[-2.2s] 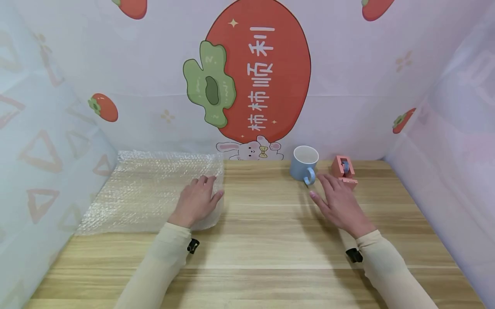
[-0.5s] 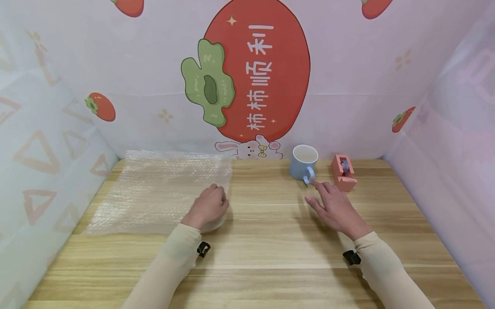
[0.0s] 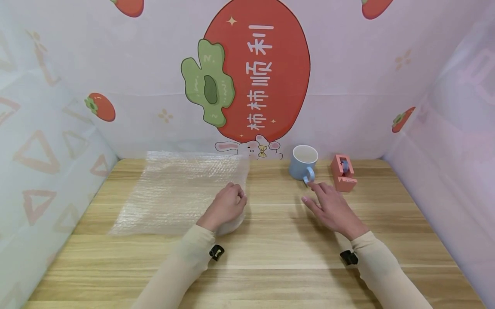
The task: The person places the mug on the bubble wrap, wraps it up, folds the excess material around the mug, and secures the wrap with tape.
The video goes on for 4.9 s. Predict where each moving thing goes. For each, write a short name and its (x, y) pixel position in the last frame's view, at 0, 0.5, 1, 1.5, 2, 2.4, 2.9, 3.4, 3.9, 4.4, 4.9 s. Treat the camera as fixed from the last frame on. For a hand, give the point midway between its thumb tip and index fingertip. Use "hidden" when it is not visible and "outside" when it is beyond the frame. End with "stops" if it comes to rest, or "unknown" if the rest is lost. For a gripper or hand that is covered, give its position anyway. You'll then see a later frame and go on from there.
clear bubble wrap sheet: (188, 191) (206, 192) (224, 192) (234, 193) (236, 193) (236, 193) (236, 194) (243, 194) (253, 195) (260, 197) (260, 197)
left hand: (240, 200) (258, 199) (276, 199) (288, 198) (289, 199) (281, 199) (255, 201) (239, 198) (232, 198) (229, 201) (229, 205)

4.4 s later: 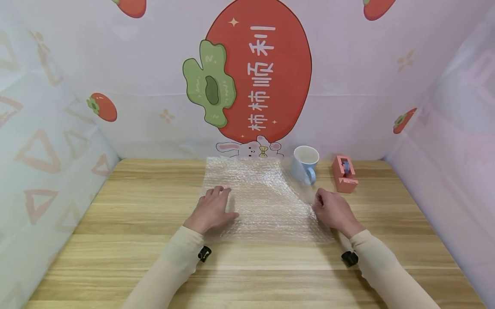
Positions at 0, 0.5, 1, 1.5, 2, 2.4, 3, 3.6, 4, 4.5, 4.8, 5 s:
right hand: (314, 206) (316, 206) (315, 206) (315, 207) (315, 207) (316, 206) (315, 195) (316, 177) (312, 174) (309, 176) stops

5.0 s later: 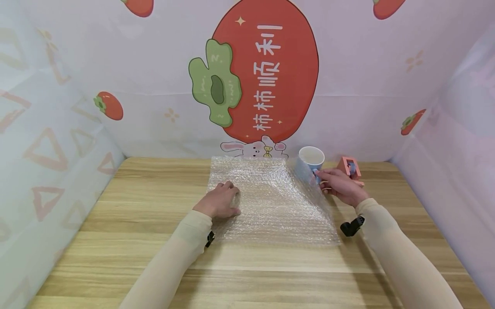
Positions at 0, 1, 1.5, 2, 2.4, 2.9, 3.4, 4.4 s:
light blue mug: (310, 165) (310, 165) (311, 165) (311, 165) (314, 164) (326, 156) (327, 149) (304, 153)
right hand: (312, 177) (315, 176) (316, 177) (315, 177) (319, 175) (328, 171) (332, 166) (310, 171)

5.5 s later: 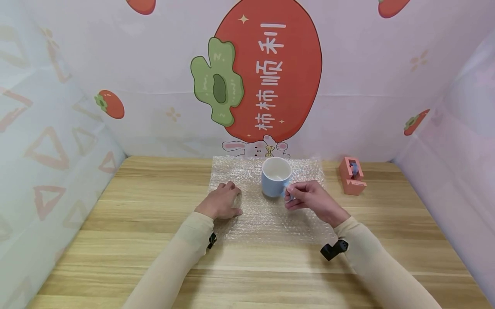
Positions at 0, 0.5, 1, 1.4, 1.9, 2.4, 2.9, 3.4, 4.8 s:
light blue mug: (276, 178) (270, 184) stops
right hand: (283, 194) (278, 200) (275, 202) (275, 203) (275, 202) (277, 199) (276, 184) (261, 180) (258, 177)

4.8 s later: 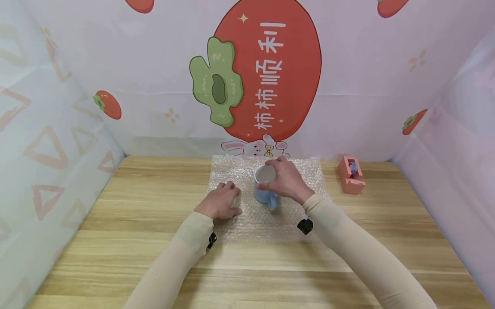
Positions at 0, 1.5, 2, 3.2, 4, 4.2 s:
right hand: (258, 176) (259, 176) (259, 175) (286, 190) (303, 235) (311, 237)

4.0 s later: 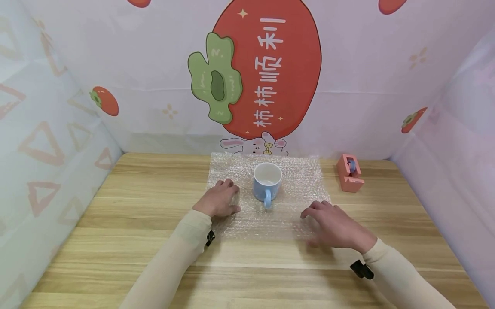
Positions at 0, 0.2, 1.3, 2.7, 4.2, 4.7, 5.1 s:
clear bubble wrap sheet: (268, 195) (268, 195) (267, 192) (258, 190) stops
right hand: (301, 233) (309, 235) (326, 210) (279, 165) (257, 163) stops

